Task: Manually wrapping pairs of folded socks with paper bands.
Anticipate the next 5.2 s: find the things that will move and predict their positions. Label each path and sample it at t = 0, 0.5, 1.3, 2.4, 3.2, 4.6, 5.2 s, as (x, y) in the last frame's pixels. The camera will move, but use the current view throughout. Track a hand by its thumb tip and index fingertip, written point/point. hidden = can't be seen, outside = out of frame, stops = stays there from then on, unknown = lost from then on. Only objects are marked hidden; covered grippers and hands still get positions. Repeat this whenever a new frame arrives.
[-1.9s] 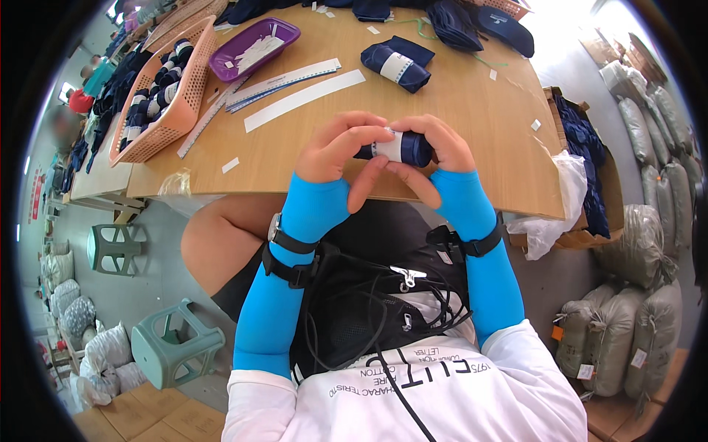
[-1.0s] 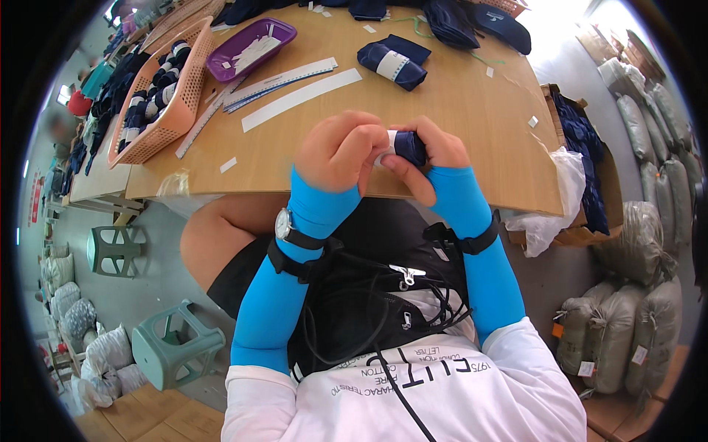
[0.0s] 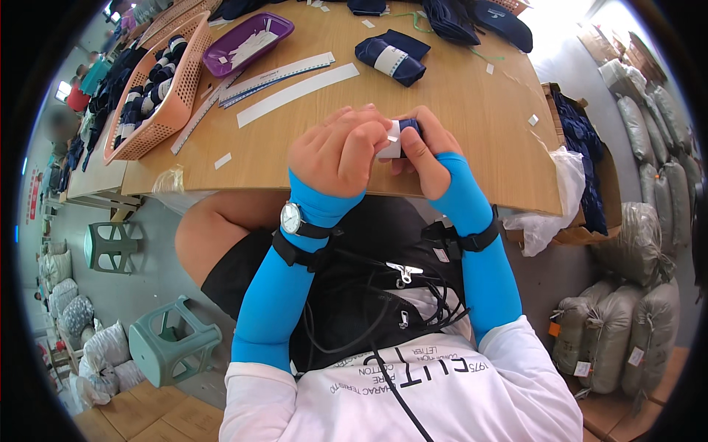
navy blue rolled socks: (405, 137) (418, 144) (371, 122) (394, 123) (393, 122) (404, 149) (394, 139)
white paper band with blue trim: (389, 139) (414, 144) (362, 166) (341, 107) stops
left hand: (379, 132)/(375, 131) (401, 150)/(397, 131) (342, 157)/(347, 152) (413, 174)/(408, 141) (399, 190)/(408, 168) (399, 189)/(407, 170) (384, 139)/(374, 150)
right hand: (401, 130)/(402, 139) (421, 108)/(403, 124) (392, 139)/(398, 111) (444, 176)/(433, 147) (435, 185)/(434, 167) (427, 194)/(435, 171) (413, 146)/(415, 141)

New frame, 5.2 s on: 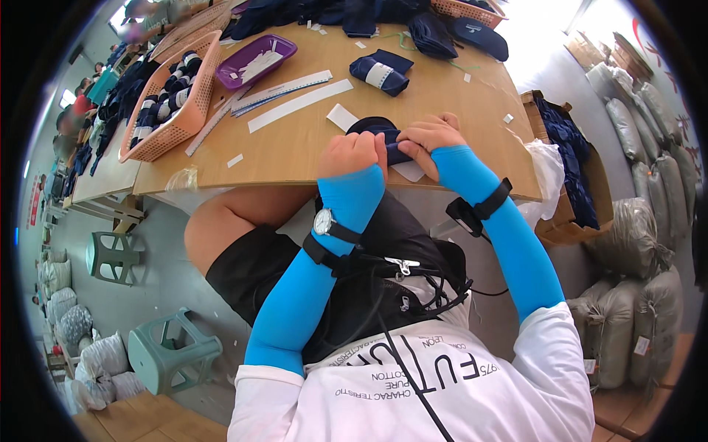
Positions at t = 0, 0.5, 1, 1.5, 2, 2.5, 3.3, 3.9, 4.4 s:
navy blue rolled socks: (386, 141) (383, 137) (390, 135) (389, 125) (393, 126) (390, 95) (399, 195) (404, 165) (414, 152)
left hand: (378, 142)/(370, 151) (391, 162)/(386, 140) (379, 129)/(371, 129) (370, 112)/(362, 128) (380, 137)/(378, 118) (382, 120)/(377, 92) (412, 236)/(399, 166) (411, 229)/(409, 148) (418, 185)/(407, 123)
right hand: (403, 148)/(405, 144) (393, 128)/(395, 129) (391, 135)/(383, 122) (384, 134)/(378, 115) (388, 141)/(378, 119) (386, 111)/(386, 92) (415, 213)/(430, 184) (397, 204)/(421, 196) (434, 173)/(460, 132)

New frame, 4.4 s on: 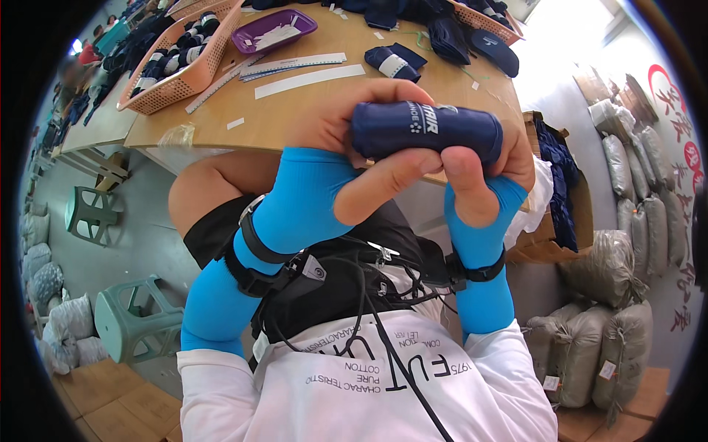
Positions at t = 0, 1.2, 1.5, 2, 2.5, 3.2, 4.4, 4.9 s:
navy blue rolled socks: (426, 131) (460, 136) (457, 136) (470, 134) (479, 136) (474, 138) (412, 115) (393, 118)
white paper band with blue trim: hidden (382, 134) (382, 130) (378, 136) (400, 124) (397, 130) (390, 131) (379, 130)
left hand: (425, 162)/(424, 104) (393, 173)/(408, 166) (398, 178)/(418, 160) (403, 185)/(432, 161) (391, 169)/(391, 119) (421, 181)/(430, 174) (402, 133)/(364, 98) (394, 129)/(357, 96)
right hand: (441, 155)/(470, 123) (466, 134)/(453, 131) (462, 134)/(450, 130) (480, 133)/(461, 123) (491, 137)/(471, 125) (481, 138)/(469, 130) (407, 141)/(407, 96) (391, 146)/(393, 96)

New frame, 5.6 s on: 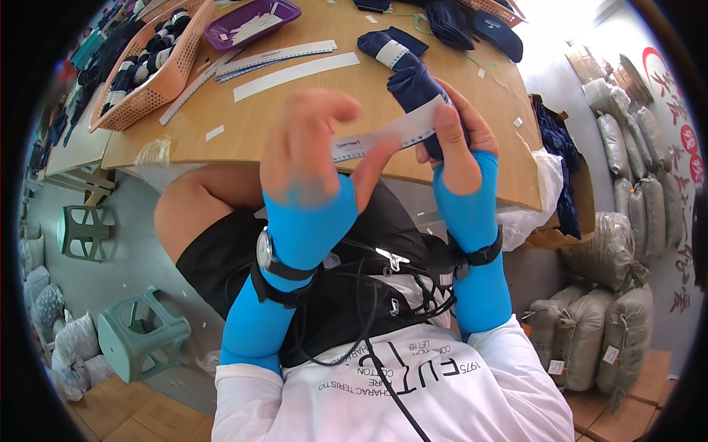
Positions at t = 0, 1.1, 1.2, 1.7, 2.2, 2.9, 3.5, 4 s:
navy blue rolled socks: (425, 106) (400, 165) (410, 171) (414, 179) (427, 177) (429, 175) (427, 182) (428, 197)
white paper band with blue trim: (389, 135) (451, 166) (430, 120) (401, 206) (385, 183) (390, 176) (407, 210) (420, 202)
left hand: (393, 144)/(356, 107) (408, 191)/(416, 144) (406, 185)/(415, 145) (395, 183)/(413, 164) (407, 186)/(415, 162) (400, 178)/(412, 172) (403, 203)/(412, 184) (408, 200)/(419, 189)
right hand: (444, 108)/(425, 84) (410, 188)/(420, 142) (410, 189)/(437, 132) (405, 195)/(416, 154) (402, 184)/(421, 156) (403, 184)/(416, 150) (412, 209)/(428, 150) (401, 214)/(431, 165)

